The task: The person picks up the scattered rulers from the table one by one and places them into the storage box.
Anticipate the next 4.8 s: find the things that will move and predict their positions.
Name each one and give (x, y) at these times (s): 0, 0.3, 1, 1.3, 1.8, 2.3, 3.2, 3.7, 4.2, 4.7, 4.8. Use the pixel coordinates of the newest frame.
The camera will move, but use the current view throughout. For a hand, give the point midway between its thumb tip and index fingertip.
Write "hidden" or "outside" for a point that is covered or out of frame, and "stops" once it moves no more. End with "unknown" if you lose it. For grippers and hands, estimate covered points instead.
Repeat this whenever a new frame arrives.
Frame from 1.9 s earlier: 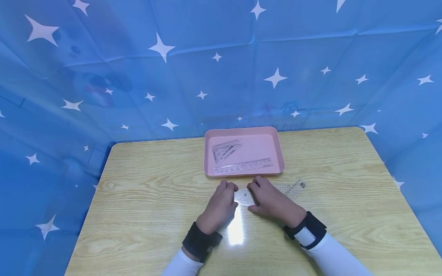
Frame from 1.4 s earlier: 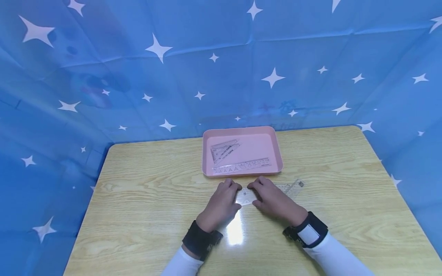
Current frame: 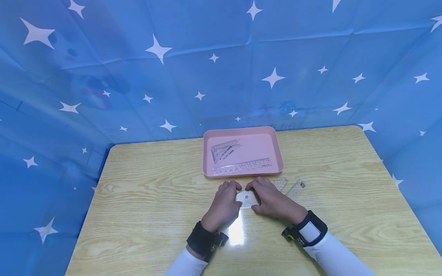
clear plastic protractor: (246, 199) (245, 198) (242, 194) (241, 192) (239, 180) (238, 163) (234, 153) (229, 151) (226, 148) stops
left hand: (240, 195) (239, 195) (235, 192) (235, 189) (237, 179) (234, 163) (228, 150) (227, 149) (223, 150) stops
right hand: (248, 197) (248, 196) (246, 195) (245, 192) (244, 179) (243, 162) (235, 149) (234, 150) (237, 151) (256, 153) (260, 154)

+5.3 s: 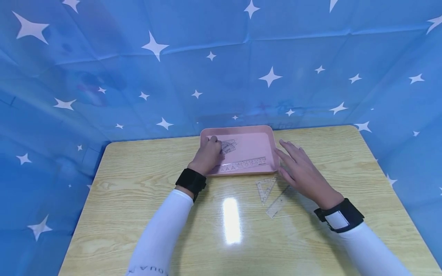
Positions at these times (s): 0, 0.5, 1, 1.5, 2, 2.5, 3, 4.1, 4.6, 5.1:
clear triangular set square: (266, 189) (266, 189) (266, 189) (260, 191) (256, 189) (251, 189) stops
left hand: (222, 152) (230, 154) (242, 169) (249, 191) (248, 194) (247, 194) (245, 191) (241, 193) (245, 191) (244, 192)
right hand: (277, 160) (281, 171) (269, 187) (264, 192) (261, 193) (256, 194) (252, 194) (252, 190) stops

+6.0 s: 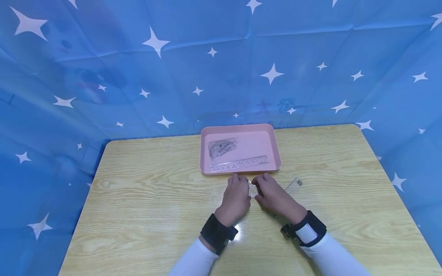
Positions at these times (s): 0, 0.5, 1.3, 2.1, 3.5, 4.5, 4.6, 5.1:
clear triangular set square: (252, 190) (252, 190) (251, 189) (249, 191) (236, 169) (228, 156) (227, 155) (225, 149)
left hand: (245, 191) (245, 191) (245, 191) (244, 187) (234, 167) (226, 155) (224, 154) (220, 145)
right hand: (254, 188) (253, 189) (254, 189) (254, 189) (241, 169) (236, 155) (236, 154) (236, 150)

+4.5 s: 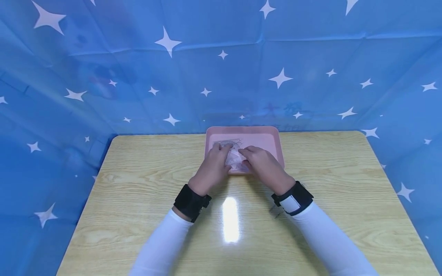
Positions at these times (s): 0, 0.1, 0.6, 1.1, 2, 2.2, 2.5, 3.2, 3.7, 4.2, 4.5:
clear triangular set square: (234, 157) (233, 156) (232, 150) (230, 147) (229, 146) (230, 146) (226, 148) stops
left hand: (231, 155) (229, 154) (225, 145) (224, 150) (226, 145) (228, 142) (234, 146) (246, 158) (254, 170) (262, 183) (267, 189)
right hand: (241, 156) (241, 155) (241, 151) (243, 152) (257, 157) (259, 158) (261, 160) (277, 167) (284, 172) (287, 183) (289, 186)

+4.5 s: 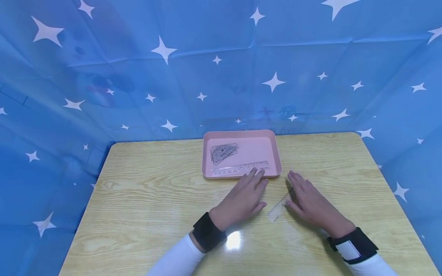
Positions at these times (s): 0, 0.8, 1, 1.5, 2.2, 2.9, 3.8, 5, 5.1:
short clear straight ruler: (282, 205) (283, 204) (282, 204) (281, 198) (280, 197) (278, 198) (277, 198) (274, 198) (273, 198)
left hand: (264, 191) (269, 204) (270, 208) (271, 209) (266, 201) (263, 199) (263, 198) (258, 195) (258, 194)
right hand: (286, 188) (289, 191) (288, 192) (286, 191) (286, 193) (284, 195) (283, 196) (281, 198) (280, 198)

